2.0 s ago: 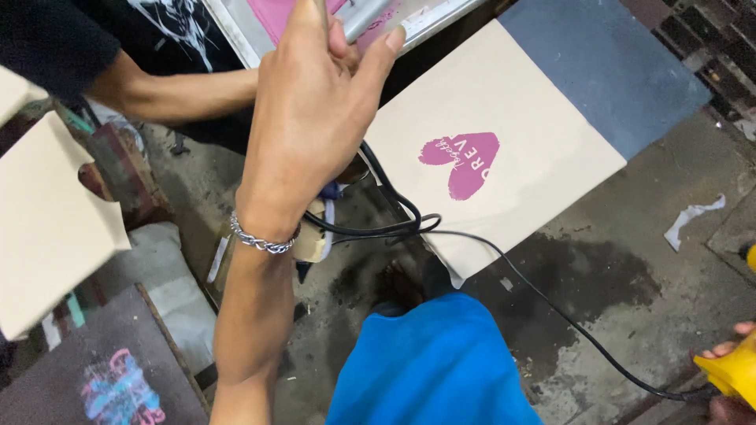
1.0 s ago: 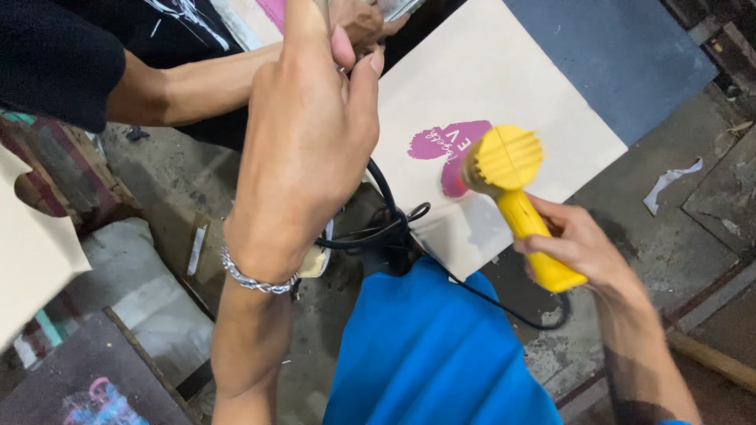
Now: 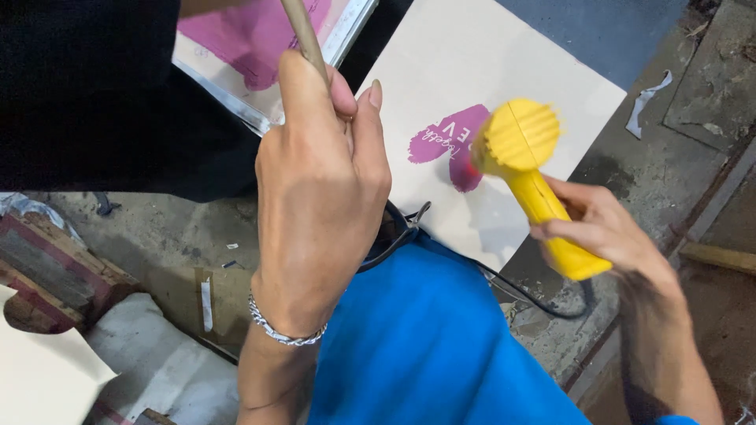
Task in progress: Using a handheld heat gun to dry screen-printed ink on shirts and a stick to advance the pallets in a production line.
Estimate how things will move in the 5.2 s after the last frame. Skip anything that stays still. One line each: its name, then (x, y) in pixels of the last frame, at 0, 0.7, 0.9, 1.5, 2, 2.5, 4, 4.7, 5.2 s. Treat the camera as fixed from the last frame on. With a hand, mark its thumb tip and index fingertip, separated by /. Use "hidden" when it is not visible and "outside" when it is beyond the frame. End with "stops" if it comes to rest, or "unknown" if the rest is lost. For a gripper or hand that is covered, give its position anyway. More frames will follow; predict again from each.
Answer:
yellow heat gun: (526, 171) (538, 196) (517, 162) (528, 138) (546, 100) (508, 107) (510, 147) (496, 155) (488, 138)
long tan stick: (304, 33) (304, 1) outside outside outside outside outside outside outside
left hand: (371, 95)/(344, 105) (378, 82)/(350, 101) (374, 81)/(342, 99) (370, 84)/(340, 100) (365, 85)/(331, 103) (362, 90)/(332, 105) (369, 78)/(336, 96) (355, 86)/(324, 99) (345, 86)/(315, 103)
right hand: (535, 234)/(514, 200) (551, 255)/(527, 208) (528, 224)/(509, 182) (542, 190)/(518, 157) (546, 165)/(531, 146) (511, 162)/(491, 130) (525, 205)/(504, 157) (516, 204)/(495, 156) (506, 197)/(485, 145)

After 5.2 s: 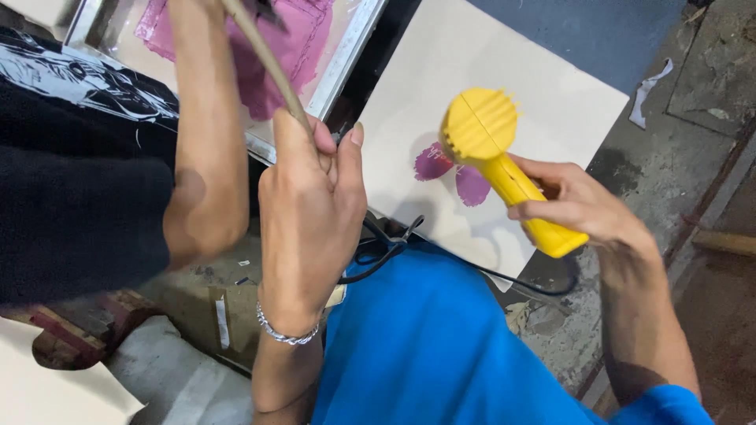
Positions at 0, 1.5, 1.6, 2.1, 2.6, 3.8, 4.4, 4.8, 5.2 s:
yellow heat gun: (494, 159) (510, 131) (520, 127) (504, 154) (505, 136) (222, 53) (210, 41) (211, 33) (232, 49)
long tan stick: (267, 59) (263, 60) (265, 63) (248, 64) (156, 85) outside outside outside outside
left hand: (355, 136)/(328, 155) (355, 140)/(328, 159) (356, 141)/(329, 160) (345, 140)/(317, 159) (270, 159)/(241, 193) outside outside outside outside
right hand: (516, 218)/(491, 165) (523, 188)/(500, 144) (529, 186)/(507, 146) (525, 205)/(497, 162) (520, 200)/(498, 158) (212, 108)/(234, 66) (192, 91)/(223, 56) (195, 85)/(224, 49) (212, 97)/(237, 71)

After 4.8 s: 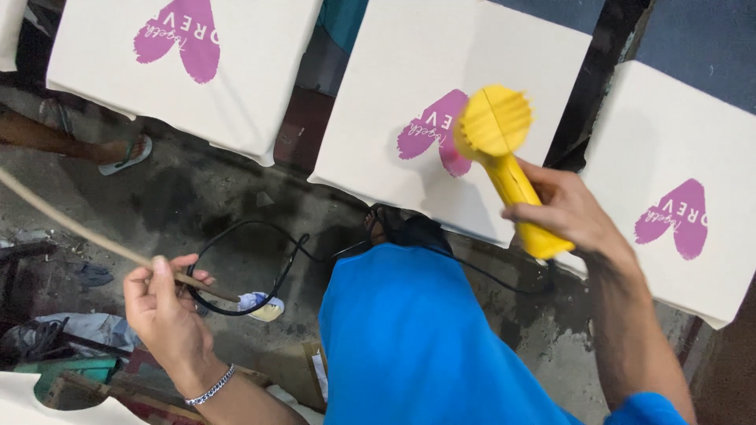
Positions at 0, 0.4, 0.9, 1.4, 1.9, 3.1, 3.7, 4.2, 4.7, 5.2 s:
yellow heat gun: (501, 159) (525, 173) (498, 151) (511, 140) (520, 150) (521, 84) (509, 70) (509, 94) (475, 104) (464, 112)
long tan stick: (100, 241) (98, 223) (79, 227) (68, 218) (80, 205) (76, 182) (83, 177) (61, 137) (45, 113) (31, 95)
left hand: (160, 262)/(164, 271) (153, 256)/(176, 255) (133, 264)/(175, 249) (154, 260)/(190, 281) (174, 240)/(204, 261) (207, 250)/(249, 274) (220, 242)/(254, 262) (207, 224)/(240, 249) (172, 196)/(197, 228) (163, 187)/(197, 217)
right hand: (507, 216)/(496, 167) (527, 225)/(511, 187) (504, 203)/(491, 165) (513, 192)/(500, 157) (526, 198)/(509, 168) (527, 144)/(511, 116) (516, 128)/(502, 110) (516, 148)/(499, 121) (482, 155)/(469, 125) (460, 171)/(452, 139)

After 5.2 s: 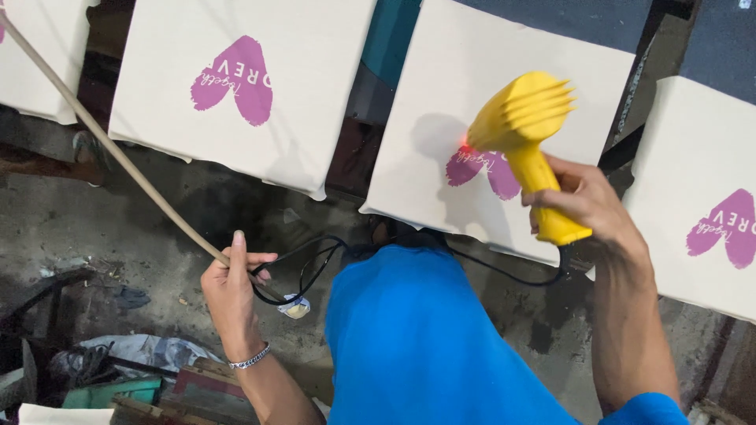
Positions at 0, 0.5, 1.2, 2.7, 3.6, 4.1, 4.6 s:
yellow heat gun: (527, 144) (525, 167) (516, 197) (584, 190) (215, 85) (175, 90) (164, 67)
long tan stick: (124, 163) (103, 169) (106, 175) (100, 188) outside outside outside
left hand: (239, 235)/(270, 260) (184, 252)/(241, 274) (175, 245)/(194, 232) (132, 223)/(180, 202) outside/(30, 204) outside/(8, 163) (7, 147)/(18, 139)
right hand: (526, 203)/(512, 169) (529, 220)/(517, 179) (530, 245)/(512, 197) (585, 240)/(577, 194) (223, 146)/(226, 111) (173, 137)/(182, 102) (161, 121)/(177, 88)

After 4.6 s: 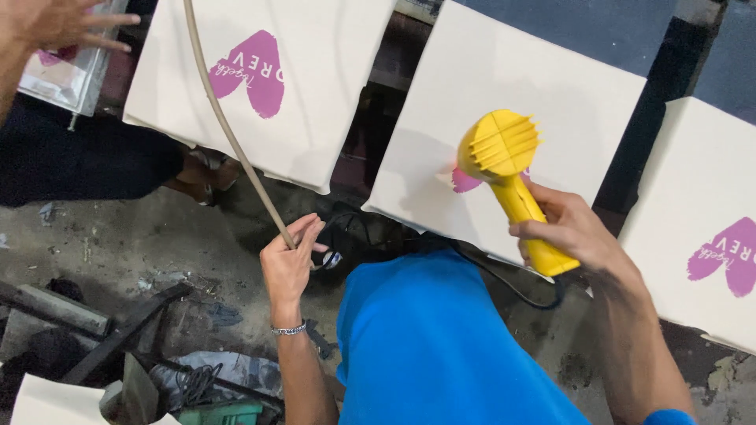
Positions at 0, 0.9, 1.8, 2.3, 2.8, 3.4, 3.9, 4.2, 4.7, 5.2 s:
yellow heat gun: (508, 179) (514, 205) (530, 193) (534, 170) (547, 183) (560, 170) (569, 133) (575, 136) (572, 187) (547, 188)
long tan stick: (224, 128) (223, 122) (204, 127) (212, 115) (208, 100) (194, 82) (196, 56) (195, 43) (184, 43) (207, 71)
left hand: (319, 230)/(316, 219) (315, 230)/(319, 228) (308, 233)/(311, 233) (318, 226)/(321, 229) (315, 220)/(321, 223) (308, 220)/(313, 224) (317, 216)/(320, 222) (318, 217)/(321, 224) (315, 213)/(318, 223) (324, 217)/(327, 223)
right hand: (516, 235)/(500, 193) (526, 255)/(509, 210) (537, 242)/(515, 199) (538, 228)/(526, 183) (557, 232)/(536, 192) (565, 215)/(548, 179) (563, 185)/(547, 157) (567, 188)/(554, 168) (578, 232)/(557, 201) (555, 239)/(542, 202)

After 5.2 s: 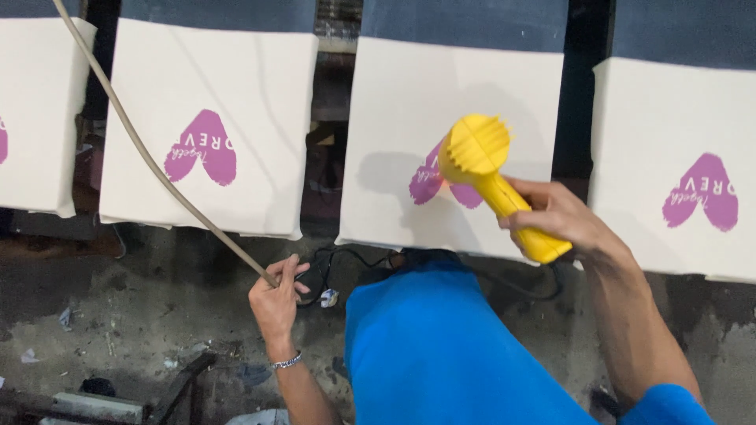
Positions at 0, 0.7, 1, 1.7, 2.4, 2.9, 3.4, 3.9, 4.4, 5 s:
yellow heat gun: (487, 177) (499, 205) (515, 194) (504, 159) (504, 112) (423, 109) (235, 152) (212, 180) (206, 172) (194, 157)
long tan stick: (147, 158) (151, 159) (154, 161) (148, 161) (98, 179) (36, 229) outside outside outside outside
left hand: (293, 258)/(299, 263) (298, 258)/(304, 264) (300, 258)/(306, 264) (297, 260)/(301, 264) (229, 271)/(267, 279) (131, 283)/(171, 290) (1, 265)/(48, 278) outside/(14, 263) outside/(22, 253) outside/(24, 254)
right hand: (504, 223)/(490, 190) (525, 253)/(501, 211) (536, 245)/(513, 205) (514, 212)/(499, 176) (521, 165)/(505, 139) (441, 163)/(421, 146) (238, 210)/(244, 185) (205, 221)/(219, 196) (191, 224)/(210, 194) (181, 209)/(199, 191)

